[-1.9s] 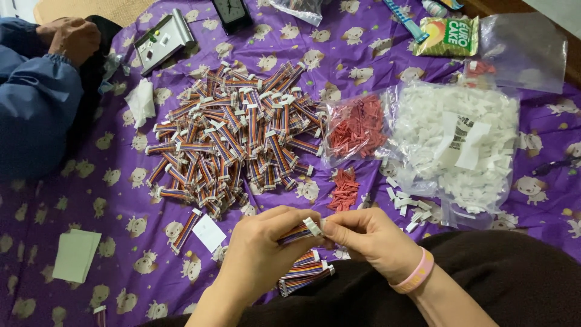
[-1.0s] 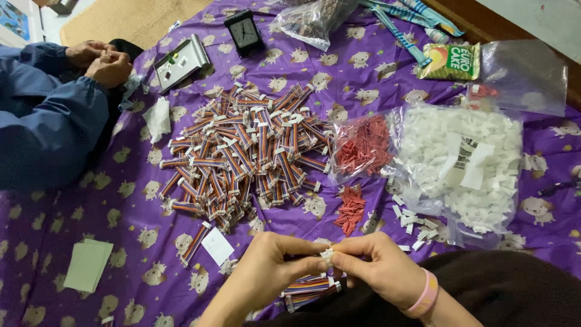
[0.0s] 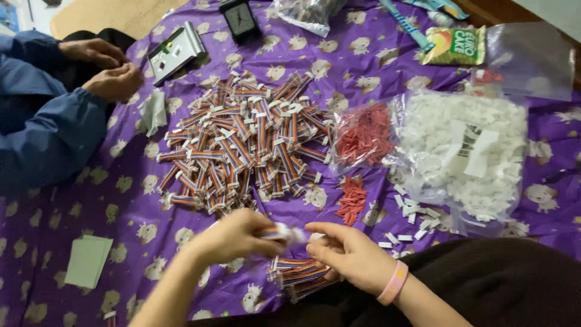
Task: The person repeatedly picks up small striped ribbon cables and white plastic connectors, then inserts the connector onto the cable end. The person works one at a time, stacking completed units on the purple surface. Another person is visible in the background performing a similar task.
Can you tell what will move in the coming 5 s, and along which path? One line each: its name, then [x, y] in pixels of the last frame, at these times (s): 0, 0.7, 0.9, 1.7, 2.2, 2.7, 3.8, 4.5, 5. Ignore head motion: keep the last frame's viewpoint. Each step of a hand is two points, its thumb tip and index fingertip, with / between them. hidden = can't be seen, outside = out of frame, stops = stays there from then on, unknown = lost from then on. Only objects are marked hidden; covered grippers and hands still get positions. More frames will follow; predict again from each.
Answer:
striped ribbon cable: [271, 234] [322, 214] [321, 214] [298, 237] [301, 240] [298, 240] [296, 261] hidden hidden
striped ribbon cable: hidden [365, 180] [365, 177] [324, 248] hidden hidden hidden hidden hidden
left hand: [279, 254]/[273, 255] [331, 212]/[329, 216] [312, 214]/[320, 214] [325, 243]/[327, 225] [306, 247]/[321, 217] [329, 259]/[324, 222] [298, 239]/[293, 221] [294, 185]/[290, 195] [310, 279]/[305, 270]
right hand: [309, 249]/[303, 229] [388, 181]/[385, 170] [392, 172]/[392, 165] [330, 226]/[324, 233] [329, 231]/[327, 243] [326, 234]/[324, 249] [317, 259]/[330, 280] [334, 250]/[337, 259] [319, 270]/[339, 256]

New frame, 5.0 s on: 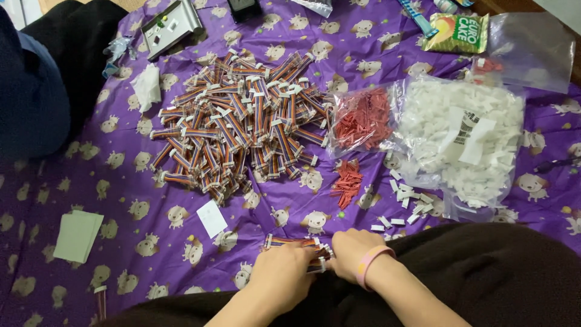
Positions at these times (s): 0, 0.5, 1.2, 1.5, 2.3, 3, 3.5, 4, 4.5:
striped ribbon cable: [304, 250] [311, 252] [283, 234] [287, 236] [295, 250] hidden hidden hidden hidden
striped ribbon cable: hidden hidden hidden hidden [273, 147] [323, 183] [324, 199] [304, 209] [297, 206]
left hand: [312, 273]/[308, 263] [305, 267]/[304, 259] [298, 257]/[300, 252] [303, 260]/[303, 252] [293, 142]/[274, 156] [335, 190]/[335, 193] [331, 200]/[322, 191] [309, 215]/[311, 216] [299, 220]/[305, 214]
right hand: [322, 264]/[342, 251] [333, 258]/[335, 260] [314, 241]/[310, 234] [315, 242]/[311, 235] [324, 243]/[326, 251] [356, 187]/[351, 187] [366, 195]/[364, 207] [318, 209]/[311, 211] [311, 208]/[305, 208]

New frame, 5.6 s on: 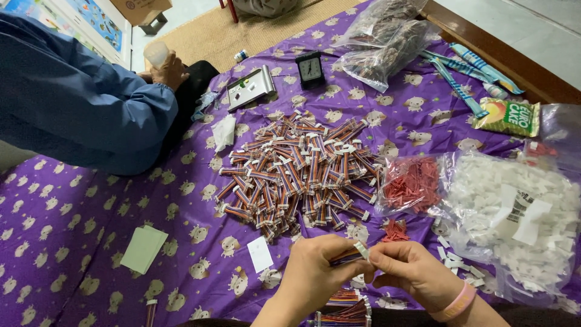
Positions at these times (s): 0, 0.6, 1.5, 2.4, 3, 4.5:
striped ribbon cable: [346, 255] [343, 264] [342, 293] hidden hidden hidden
striped ribbon cable: hidden hidden hidden [272, 185] [365, 242] [343, 245]
striped ribbon cable: hidden hidden hidden hidden [410, 214] [365, 258]
left hand: [371, 266]/[354, 267] [359, 262]/[369, 256] [362, 294]/[337, 298] [278, 190]/[283, 194] [372, 247]/[374, 248] [369, 253]/[350, 265]
right hand: [370, 255]/[368, 272] [366, 259]/[359, 272] [355, 290]/[364, 307] [353, 285]/[355, 295] [438, 199]/[432, 195] [366, 247]/[363, 255]

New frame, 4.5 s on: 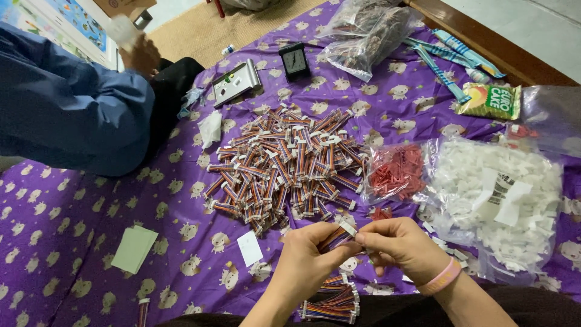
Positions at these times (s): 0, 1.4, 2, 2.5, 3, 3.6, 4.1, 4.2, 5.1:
striped ribbon cable: [333, 237] [332, 247] [332, 252] [331, 250] [333, 256] [323, 282] hidden hidden hidden
striped ribbon cable: hidden hidden hidden hidden hidden hidden [245, 174] [277, 177] [347, 229]
striped ribbon cable: hidden hidden hidden hidden hidden hidden hidden [305, 182] [402, 180]
left hand: [358, 244]/[339, 257] [357, 254]/[356, 234] [350, 257]/[356, 240] [346, 255]/[355, 241] [348, 264]/[349, 252] [279, 200]/[262, 200] [260, 178]/[259, 177] [283, 191]/[290, 180] [351, 238]/[354, 231]
right hand: [357, 238]/[354, 246] [356, 244]/[356, 264] [353, 252]/[350, 267] [356, 246]/[348, 261] [344, 259]/[341, 273] [344, 291]/[366, 298] [372, 208]/[364, 202] [381, 195]/[374, 194] [436, 177]/[434, 170]

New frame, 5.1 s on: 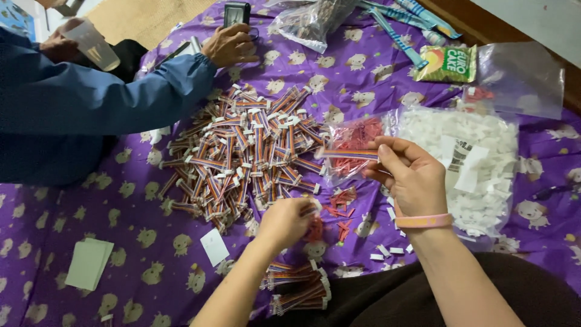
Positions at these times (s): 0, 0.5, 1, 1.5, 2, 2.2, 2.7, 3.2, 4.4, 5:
striped ribbon cable: [306, 209] [287, 201] [277, 232] [282, 237] [276, 235] [277, 236] [269, 235] [278, 241] [288, 265] hidden
striped ribbon cable: [350, 153] [319, 182] [299, 239] hidden hidden hidden hidden hidden hidden hidden
striped ribbon cable: hidden hidden hidden hidden hidden hidden hidden hidden [220, 179] [270, 198]
striped ribbon cable: hidden hidden hidden hidden hidden hidden hidden hidden [239, 169] [311, 197]
left hand: [311, 218]/[314, 209] [299, 213]/[304, 220] [288, 238]/[290, 229] [289, 243]/[294, 220] [294, 238]/[295, 216] [294, 240]/[295, 216] [288, 240]/[289, 201] [294, 246]/[296, 234] [225, 176]/[229, 180] [278, 203]/[281, 204]
right hand: [381, 146]/[380, 140] [342, 178]/[341, 169] [291, 228]/[286, 229] [299, 228]/[301, 210] [302, 227]/[296, 237] [303, 227]/[295, 236] [302, 227]/[296, 236] [294, 241]/[296, 254] [309, 225]/[316, 246] [334, 179]/[330, 185]

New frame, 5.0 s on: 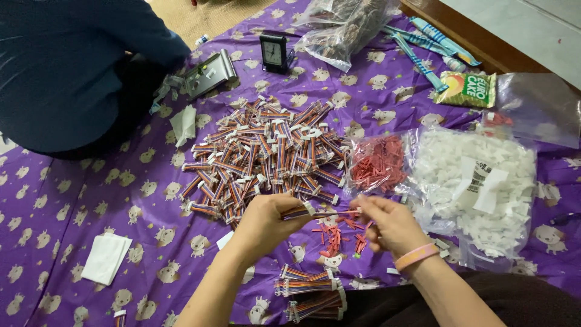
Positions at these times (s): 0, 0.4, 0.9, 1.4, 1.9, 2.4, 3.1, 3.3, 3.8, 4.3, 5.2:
striped ribbon cable: [296, 212] [306, 228] [310, 226] [304, 242] [304, 249] [301, 244] [304, 249] [303, 247] [304, 252] [307, 261] [305, 283]
striped ribbon cable: [336, 213] [348, 195] [350, 194] [325, 250] hidden hidden hidden hidden hidden hidden hidden
left hand: [304, 218]/[307, 219] [315, 230]/[310, 231] [315, 231]/[312, 238] [312, 240]/[309, 231] [317, 252]/[320, 225] [318, 250]/[317, 234] [322, 254]/[325, 232] [325, 254]/[327, 233] [323, 259]/[328, 240] [326, 269]/[330, 257] [293, 221]/[290, 234]
right hand: [359, 198]/[353, 203] [372, 195]/[363, 191] [367, 194]/[359, 196] [319, 234]/[327, 253] [321, 236]/[319, 244] [326, 239]/[317, 238] [325, 242]/[320, 256] [325, 243]/[318, 254] [321, 252]/[319, 264] [323, 267]/[321, 274] [339, 212]/[332, 202]

